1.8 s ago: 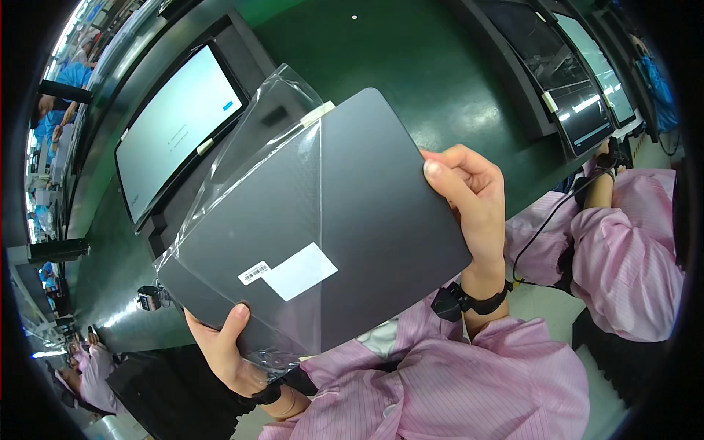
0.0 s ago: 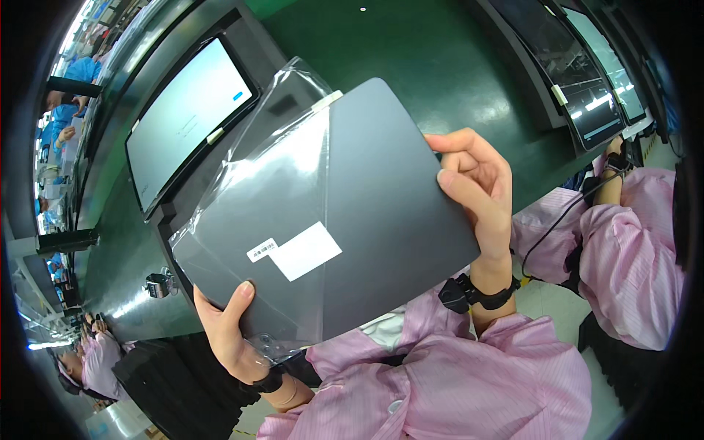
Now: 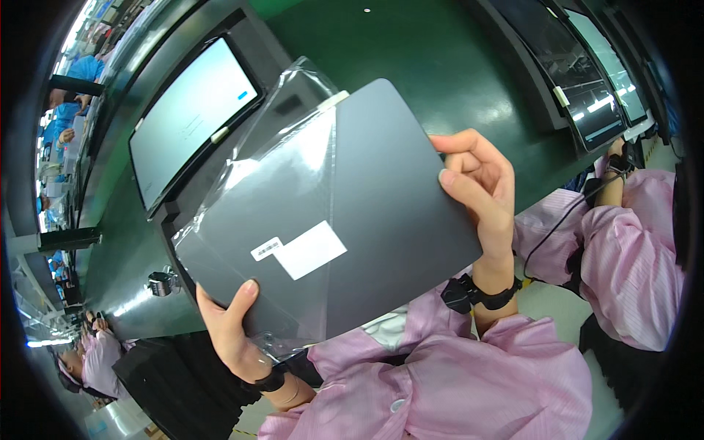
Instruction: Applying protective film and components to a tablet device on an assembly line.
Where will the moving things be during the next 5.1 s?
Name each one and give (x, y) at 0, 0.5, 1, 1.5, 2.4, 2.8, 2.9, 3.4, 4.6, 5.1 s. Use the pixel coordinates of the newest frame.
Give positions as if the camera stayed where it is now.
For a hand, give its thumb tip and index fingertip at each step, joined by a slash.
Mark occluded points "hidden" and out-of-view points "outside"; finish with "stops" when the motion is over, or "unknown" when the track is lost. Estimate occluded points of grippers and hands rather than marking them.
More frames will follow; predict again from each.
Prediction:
gray-backed tablet with white label: (333, 220) (299, 231) (303, 225) (303, 225) (303, 225) (303, 225) (303, 225) (303, 225) (320, 231) (314, 235)
clear protective film: (267, 209) (252, 230) (258, 222) stops
tablet with lit screen: (191, 118) (191, 118) (191, 118) (187, 115) (180, 274) (126, 237) (120, 189) (177, 124) (175, 134) (175, 134)
small green eraser: hidden hidden hidden hidden hidden hidden hidden (655, 279) (302, 167) (260, 163)
left hand: (248, 282)/(221, 259) (215, 270)/(205, 245) (143, 241)/(143, 231) (143, 149)/(146, 158) (192, 378)/(181, 333) (118, 317)/(118, 271) (94, 249)/(106, 217) (122, 163)/(136, 156) (418, 284)/(425, 239) (408, 278)/(422, 239)
right hand: (452, 158)/(427, 147) (418, 159)/(399, 147) (459, 132)/(436, 132) (475, 132)/(453, 139) (272, 375)/(261, 282) (650, 236)/(672, 249) (662, 217)/(677, 226) (621, 211)/(647, 203) (437, 175)/(432, 147) (431, 189)/(422, 162)

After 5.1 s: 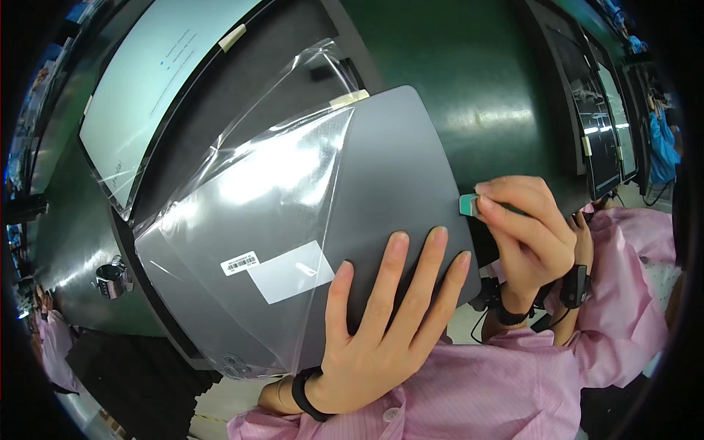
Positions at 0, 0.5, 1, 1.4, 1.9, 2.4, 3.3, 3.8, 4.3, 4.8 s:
gray-backed tablet with white label: (317, 233) (313, 234) (309, 231) (305, 228) (315, 233) (302, 236) stops
small green eraser: (471, 205) (478, 164) (448, 177) (463, 134) (466, 254) (551, 144) (576, 147) (490, 134) (439, 120) (497, 66)
right hand: (477, 210)/(485, 185) (486, 210)/(496, 185) (466, 209)/(474, 181) (481, 168)/(491, 146) (463, 200)/(468, 182) (533, 134)/(539, 118) (527, 144)/(534, 122) (475, 223)/(476, 187) (467, 214)/(463, 182) (537, 132)/(542, 113)

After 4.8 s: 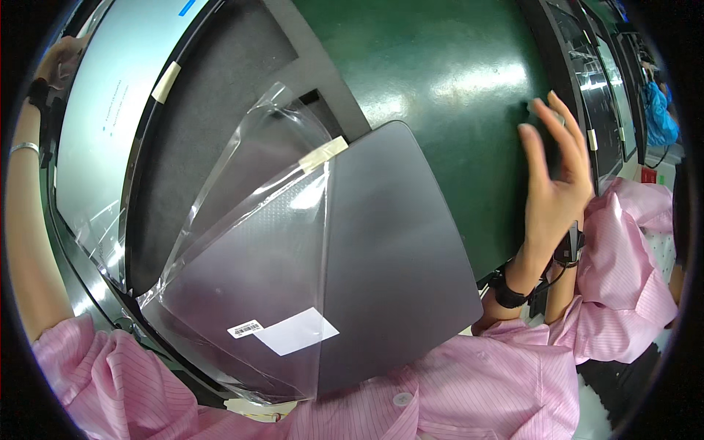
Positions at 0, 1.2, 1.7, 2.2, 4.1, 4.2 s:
tablet with lit screen: hidden hidden (85, 110) (93, 97) (73, 196) (73, 196)
right hand: (542, 131)/(548, 110) (581, 164)/(556, 133) (567, 223)/(530, 190) (537, 199)/(502, 170) (507, 208)/(524, 218) (503, 209)/(520, 220)

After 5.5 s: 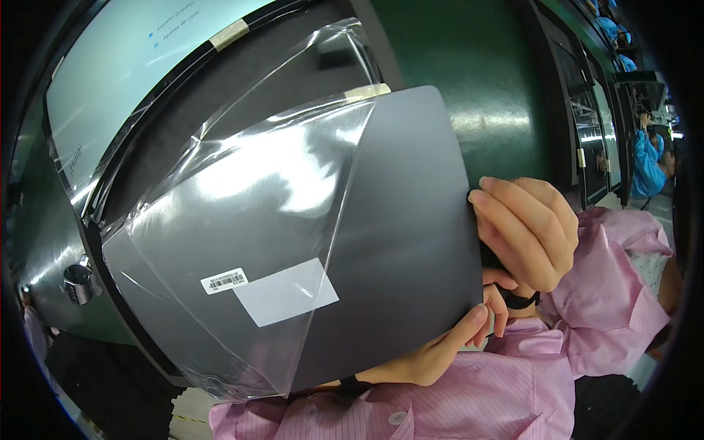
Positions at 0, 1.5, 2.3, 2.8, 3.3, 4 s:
gray-backed tablet with white label: (308, 242) (330, 231) (331, 234) (324, 232) (323, 233) (331, 233)
left hand: (485, 311)/(509, 279) (486, 299)/(505, 305) stops
right hand: (477, 213)/(486, 190) (486, 186)/(478, 182) (491, 196)/(485, 184) (494, 181)/(488, 178) (484, 186)/(483, 181) (479, 175)/(472, 177)

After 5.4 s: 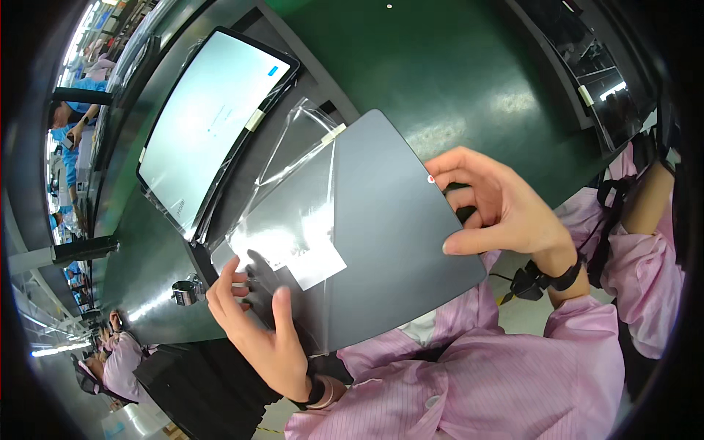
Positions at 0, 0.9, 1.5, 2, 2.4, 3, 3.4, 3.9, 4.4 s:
gray-backed tablet with white label: (347, 236) (342, 239) (345, 246) (332, 245) (336, 243) (321, 230) (332, 232) (341, 250) (342, 212)
clear protective film: (286, 225) (275, 230) (283, 229) (286, 225) (279, 238) (319, 216) (329, 210) (334, 233) (344, 185)
tiny round white sticker: (430, 178) (446, 181) (446, 178) (443, 165) (428, 160) hidden hidden hidden hidden
left hand: (276, 291)/(235, 269) (268, 275)/(231, 259) (258, 266)/(221, 241) (256, 239)/(209, 176) (235, 245)/(230, 212) (474, 231)/(443, 246) (499, 318)/(499, 281) (373, 174)/(380, 92) (343, 432)/(348, 402)
right hand: (451, 255)/(424, 178) (458, 259)/(434, 171) (460, 256)/(434, 169) (458, 239)/(431, 160) (445, 221)/(420, 158) (455, 170)/(419, 156) (459, 194)/(423, 170) (416, 173)/(402, 160) (393, 155)/(386, 143)

